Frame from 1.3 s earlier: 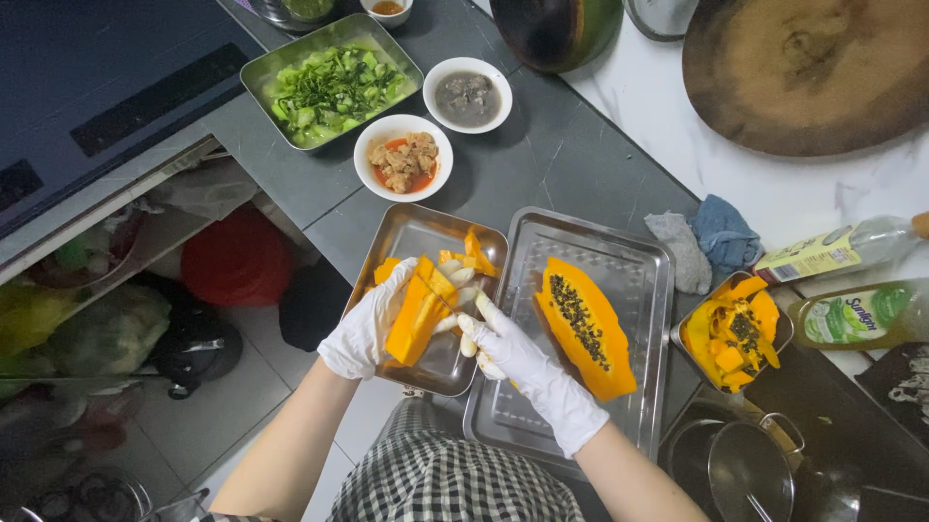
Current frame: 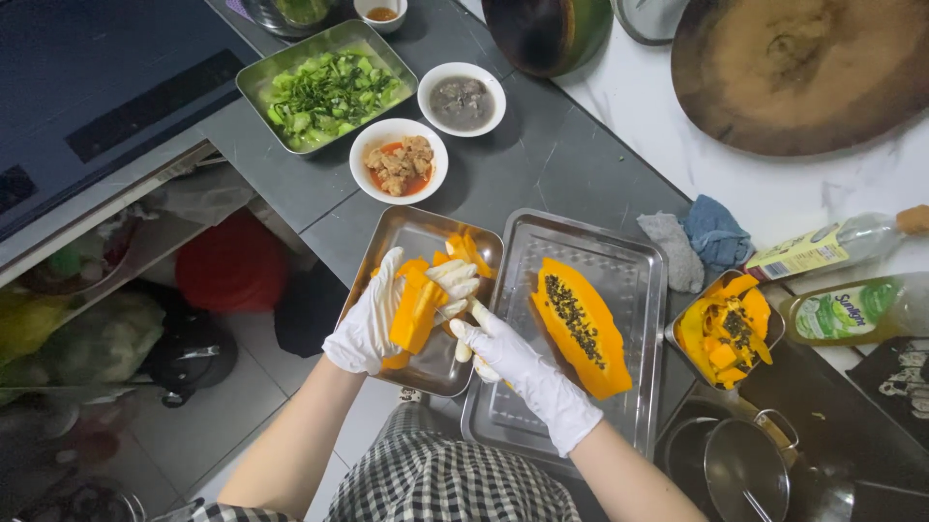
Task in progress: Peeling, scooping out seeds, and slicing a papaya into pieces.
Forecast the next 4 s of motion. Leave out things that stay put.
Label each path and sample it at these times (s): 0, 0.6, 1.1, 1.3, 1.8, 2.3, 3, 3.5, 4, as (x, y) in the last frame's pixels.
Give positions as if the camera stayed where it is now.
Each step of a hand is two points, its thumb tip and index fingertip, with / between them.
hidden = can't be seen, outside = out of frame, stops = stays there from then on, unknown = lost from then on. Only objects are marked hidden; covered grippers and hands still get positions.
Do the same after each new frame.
peeled orange papaya strips: (415, 307) (406, 309) (411, 301) (417, 298) (412, 288) (411, 284) (416, 272) hidden hidden
small yellow-handled knife: (463, 326) (465, 344) (453, 330) (460, 326) (460, 329) (449, 318) (462, 327) (559, 329) (634, 344)
left hand: (393, 255)/(447, 257) (386, 242)/(447, 249) (397, 240)/(453, 238) (393, 238)/(451, 232) (377, 234)/(428, 221) (387, 230)/(438, 219) (385, 227)/(411, 210) (415, 229)/(424, 210) (556, 338)/(564, 347)
right hand: (458, 323)/(459, 294) (464, 322)/(457, 304) (452, 329)/(443, 307) (456, 325)/(452, 305) (464, 312)/(450, 299) (450, 329)/(435, 314) (461, 323)/(465, 301) (540, 331)/(544, 314) (610, 353)/(622, 341)

